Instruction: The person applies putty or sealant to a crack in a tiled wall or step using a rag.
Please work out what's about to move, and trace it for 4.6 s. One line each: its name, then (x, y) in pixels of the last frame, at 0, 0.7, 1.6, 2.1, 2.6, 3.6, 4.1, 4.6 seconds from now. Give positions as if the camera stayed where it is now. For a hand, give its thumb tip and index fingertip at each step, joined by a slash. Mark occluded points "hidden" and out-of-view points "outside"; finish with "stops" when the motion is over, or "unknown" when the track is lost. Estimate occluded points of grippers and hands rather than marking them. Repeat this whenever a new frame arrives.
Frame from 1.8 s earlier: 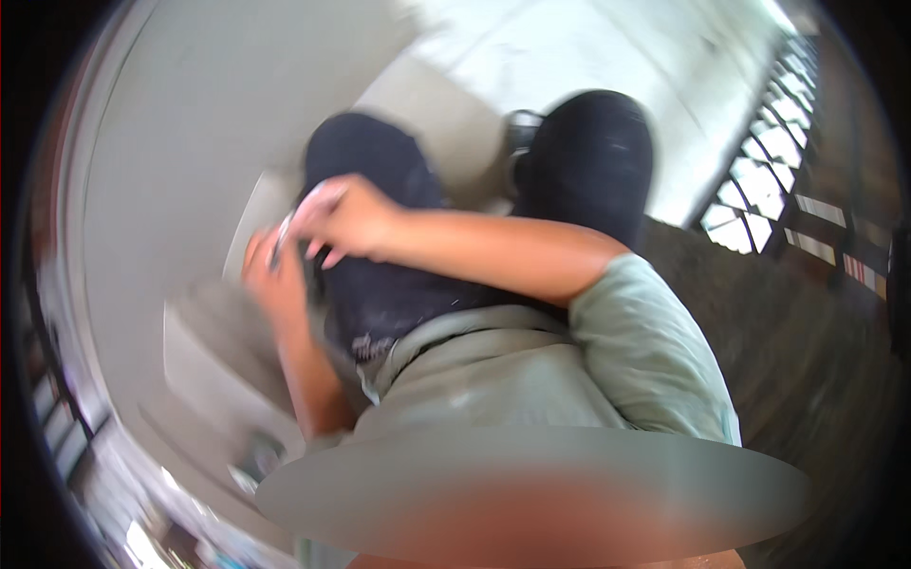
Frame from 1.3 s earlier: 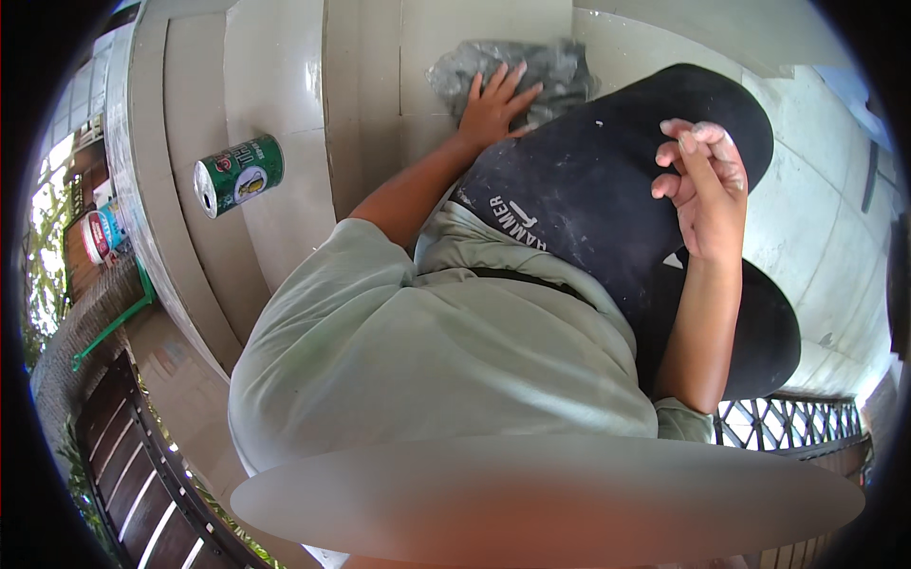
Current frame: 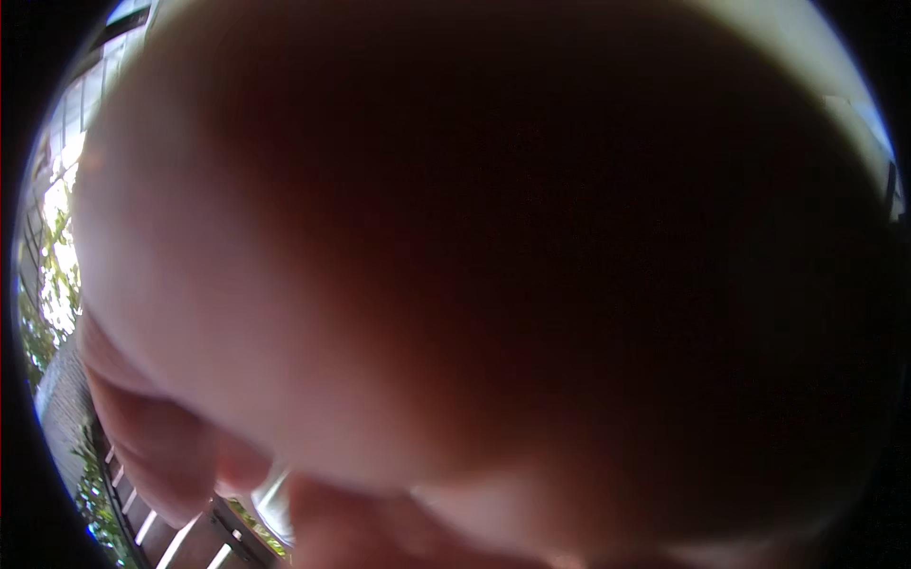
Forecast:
grey rag: hidden hidden (512, 67) (521, 32) hidden hidden hidden hidden
right hand: (234, 400)/(211, 383) (564, 186)/(561, 147) (660, 159)/(666, 122) (667, 170)/(668, 140) stops

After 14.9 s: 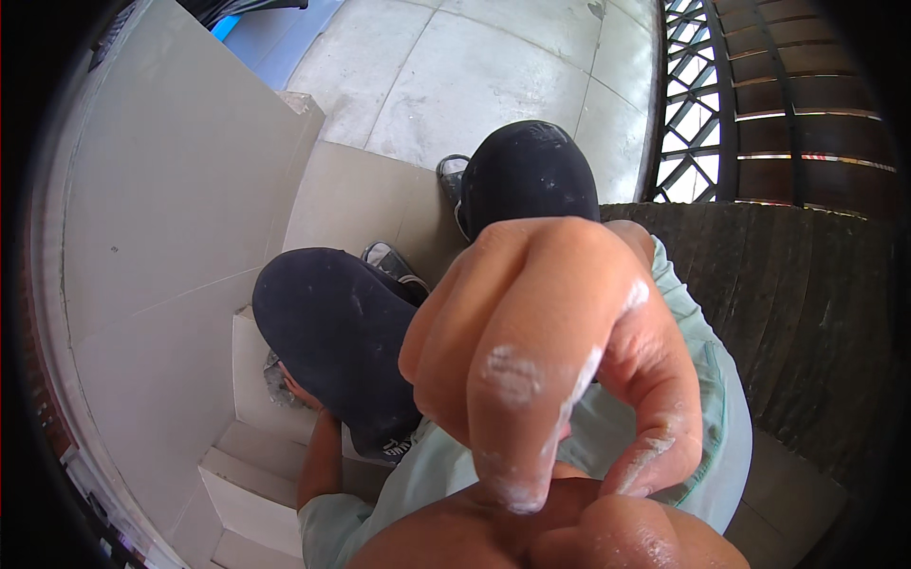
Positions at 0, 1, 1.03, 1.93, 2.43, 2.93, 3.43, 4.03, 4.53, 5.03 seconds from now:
right hand: (630, 487)/(525, 488) (330, 283)/(338, 266) (328, 287)/(338, 264) (323, 303)/(322, 244) (324, 302)/(323, 243) (321, 304)/(323, 246) (324, 304)/(325, 246) (326, 302)/(324, 244) (328, 304)/(324, 243) (337, 315)/(329, 244)

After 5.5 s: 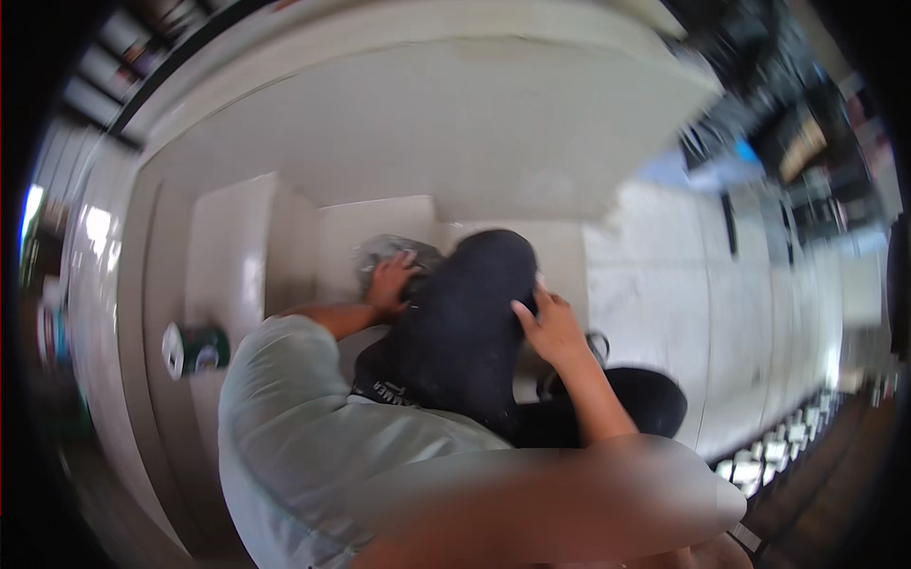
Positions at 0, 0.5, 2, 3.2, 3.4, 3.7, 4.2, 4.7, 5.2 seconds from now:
grey rag: (394, 266) (398, 272) (406, 263) (362, 265) (379, 285) (379, 280) (347, 229) (346, 214) (356, 283)
left hand: (420, 300)/(420, 268) (424, 300)/(423, 270) (435, 289)/(434, 261) (392, 253)/(360, 240) (417, 309)/(383, 278) (414, 298)/(365, 265) (369, 241)/(329, 211) (360, 223)/(325, 208) (386, 282)/(382, 265)
right hand: (519, 305)/(546, 280) (516, 311)/(516, 278) (210, 493)/(198, 479) (545, 407)/(550, 383) (540, 403)/(545, 383) (539, 403)/(544, 385) (530, 406)/(539, 399) (529, 406)/(540, 402) (530, 398)/(537, 392)

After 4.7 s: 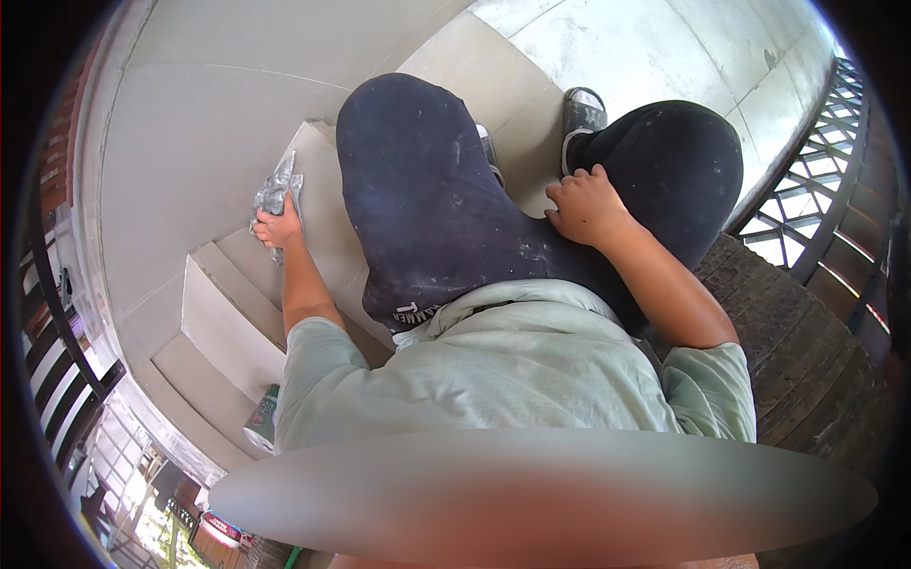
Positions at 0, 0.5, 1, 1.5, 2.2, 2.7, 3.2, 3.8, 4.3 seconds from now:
grey rag: (278, 196) (332, 235) (338, 238) (314, 203) (523, 66) (509, 63) (510, 62) (514, 52) (515, 51)
left hand: (293, 190)/(261, 210) (353, 209)/(338, 200) (360, 221)/(349, 208) (322, 214)/(315, 204) (535, 36)/(544, 47) (530, 25)/(547, 32) (525, 20)/(550, 29) (530, 22)/(545, 28) (529, 24)/(542, 27)
right hand: (558, 213)/(568, 201) (553, 205)/(556, 193) (826, 184)/(830, 176) (685, 131)/(721, 110) (541, 67)/(539, 48) (532, 55)/(534, 53) (534, 50)/(534, 34) (542, 52)/(539, 34) (542, 56)/(539, 31)

